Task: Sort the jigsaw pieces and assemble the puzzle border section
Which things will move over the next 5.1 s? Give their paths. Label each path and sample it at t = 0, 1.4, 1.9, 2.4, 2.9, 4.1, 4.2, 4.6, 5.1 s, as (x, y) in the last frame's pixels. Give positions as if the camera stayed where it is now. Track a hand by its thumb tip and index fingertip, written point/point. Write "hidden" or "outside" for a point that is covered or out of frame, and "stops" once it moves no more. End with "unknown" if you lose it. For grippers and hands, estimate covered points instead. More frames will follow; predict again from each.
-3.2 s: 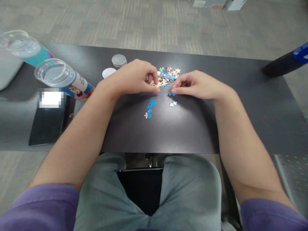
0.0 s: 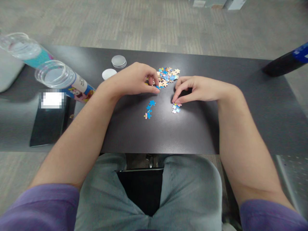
yellow jigsaw piece: hidden (146, 86) (149, 99) (147, 106) stops
pink jigsaw piece: hidden hidden hidden hidden hidden (170, 92) (170, 92) (173, 99) (174, 100)
yellow and blue jigsaw piece: hidden hidden hidden hidden (162, 87) (162, 87) (162, 87) (150, 102) (150, 102)
left hand: (158, 91)/(156, 87) (146, 89)/(144, 88) (150, 98)/(146, 91) (159, 87)/(157, 82) (161, 83)/(159, 83) (158, 85)/(159, 84) (158, 85)/(159, 84) (163, 101)/(162, 84) (161, 86)/(161, 83)
right hand: (172, 107)/(173, 104) (160, 99)/(156, 94) (165, 87)/(165, 85) (162, 91)/(164, 87) (165, 87)/(167, 85) (166, 82)/(175, 86) (167, 80)/(177, 84) (166, 100)/(172, 87) (165, 87)/(168, 85)

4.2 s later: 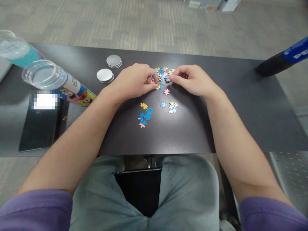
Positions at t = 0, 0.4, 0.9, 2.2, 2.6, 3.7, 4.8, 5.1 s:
pink jigsaw piece: (167, 92) (169, 99) stops
yellow and blue jigsaw piece: (158, 87) (145, 102) stops
blue edge jigsaw piece: hidden hidden hidden (159, 89) (157, 92) (150, 101) stops
blue edge jigsaw piece: hidden hidden hidden hidden hidden hidden (163, 74) (162, 82)
left hand: (155, 85)/(155, 84) (160, 101)/(158, 84) (158, 86)/(157, 83) (154, 75)/(151, 76) (155, 76)/(152, 77) (147, 80)/(150, 75) (170, 80)/(156, 82) (157, 79)/(152, 79)
right hand: (163, 79)/(173, 84) (163, 101)/(168, 87) (161, 87)/(164, 85) (165, 92)/(160, 93) (163, 95)/(158, 95) (162, 87)/(159, 88) (159, 80)/(163, 80) (157, 83)/(165, 84)

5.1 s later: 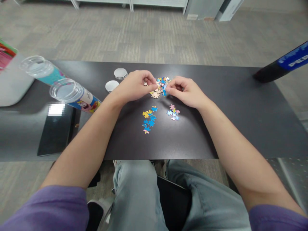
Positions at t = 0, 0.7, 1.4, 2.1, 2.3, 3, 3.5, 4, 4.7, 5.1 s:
blue edge jigsaw piece: (164, 92) (159, 106) (157, 108) (157, 108) (157, 108) (157, 108) (157, 108) (157, 108) hidden hidden
yellow patterned jigsaw piece: hidden hidden (167, 91) (168, 89) (171, 92) (174, 104) (179, 106) stops
left hand: (159, 89)/(155, 88) (155, 92)/(152, 90) (165, 92)/(163, 93) (160, 87)/(161, 84) (155, 82)/(155, 82) (157, 91)/(155, 89) (160, 91)/(160, 93) (161, 93)/(163, 94) (160, 97)/(160, 90) (160, 94)/(160, 93)
right hand: (159, 93)/(167, 93) (159, 103)/(165, 104) (162, 91)/(169, 94) (165, 91)/(169, 87) (168, 93)/(171, 89) (171, 103)/(174, 98) (168, 93)/(175, 92) (167, 96)/(174, 94) (165, 95)/(168, 92) (163, 95)/(167, 92)

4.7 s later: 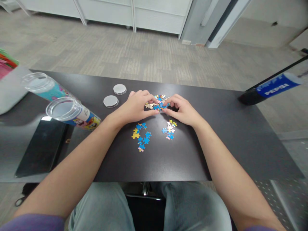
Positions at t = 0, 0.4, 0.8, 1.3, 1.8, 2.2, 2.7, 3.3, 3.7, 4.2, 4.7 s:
blue jigsaw piece: hidden hidden (161, 107) (161, 107) (151, 125) (148, 127) (146, 127) (146, 127) (146, 127) (146, 127) hidden
orange and blue jigsaw piece: hidden hidden hidden hidden hidden hidden hidden (160, 106) (155, 114) (150, 120) (147, 125)
left hand: (156, 113)/(156, 106) (157, 110)/(156, 109) (160, 110)/(159, 108) (168, 104)/(163, 107) (152, 97)/(150, 99) (153, 99)/(150, 101) (161, 112)/(158, 110) (162, 107)/(156, 108) (152, 93)/(150, 94) (148, 99)/(146, 99) (148, 106)/(149, 105)
right hand: (161, 112)/(164, 109) (159, 112)/(163, 109) (158, 111)/(163, 110) (157, 108)/(165, 110) (153, 122)/(156, 124) (150, 128)/(155, 123) (160, 105)/(167, 107) (160, 108)/(162, 109) (155, 113)/(160, 116) (154, 116)/(155, 117) (154, 120)/(149, 116)

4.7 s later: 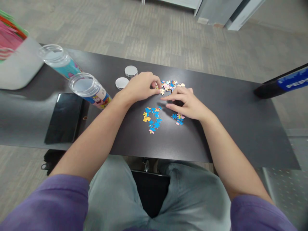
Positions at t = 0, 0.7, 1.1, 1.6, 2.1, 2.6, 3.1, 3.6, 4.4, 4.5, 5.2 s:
yellow and white jigsaw piece: hidden (164, 93) (164, 93) (164, 93) (162, 93) (162, 99) (154, 106) stops
blue orange-striped jigsaw piece: hidden hidden hidden hidden hidden hidden (171, 95) (166, 99) (163, 97) stops
left hand: (158, 92)/(159, 90) (157, 94)/(158, 92) (161, 98)/(159, 94) (158, 104)/(159, 96) (161, 96)/(162, 92) (163, 95)/(162, 94) (161, 98)/(161, 96) (161, 96)/(163, 94) (162, 94)/(161, 94) (162, 94)/(161, 94) (160, 99)/(162, 96)
right hand: (164, 106)/(159, 102) (171, 95)/(169, 94) (172, 95)/(170, 93) (171, 95)/(169, 94) (172, 95)/(170, 95) (178, 89)/(176, 88) (172, 95)/(171, 92) (170, 97)/(170, 98) (173, 94)/(176, 91) (173, 93)/(177, 91) (171, 94)/(172, 89)

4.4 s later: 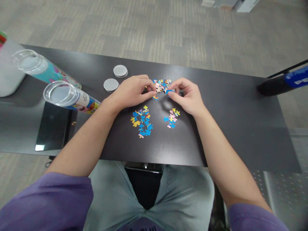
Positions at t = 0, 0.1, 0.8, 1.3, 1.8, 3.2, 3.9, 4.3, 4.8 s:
blue jigsaw piece: (169, 92) (170, 91) (165, 91) (161, 99) (156, 108) hidden hidden hidden hidden
left hand: (154, 94)/(154, 94) (154, 95)/(153, 94) (152, 99)/(154, 97) (156, 89)/(156, 86) (155, 85)/(153, 83) (153, 114)/(156, 95) (157, 104)/(159, 97) (159, 98)/(161, 93) (159, 97)/(159, 100)
right hand: (163, 95)/(168, 91) (164, 94)/(169, 92) (162, 95)/(164, 89) (161, 100)/(160, 99) (156, 107)/(158, 103) (168, 102)/(172, 101) (170, 97)/(171, 95) (165, 94)/(169, 89) (172, 85)/(176, 78)

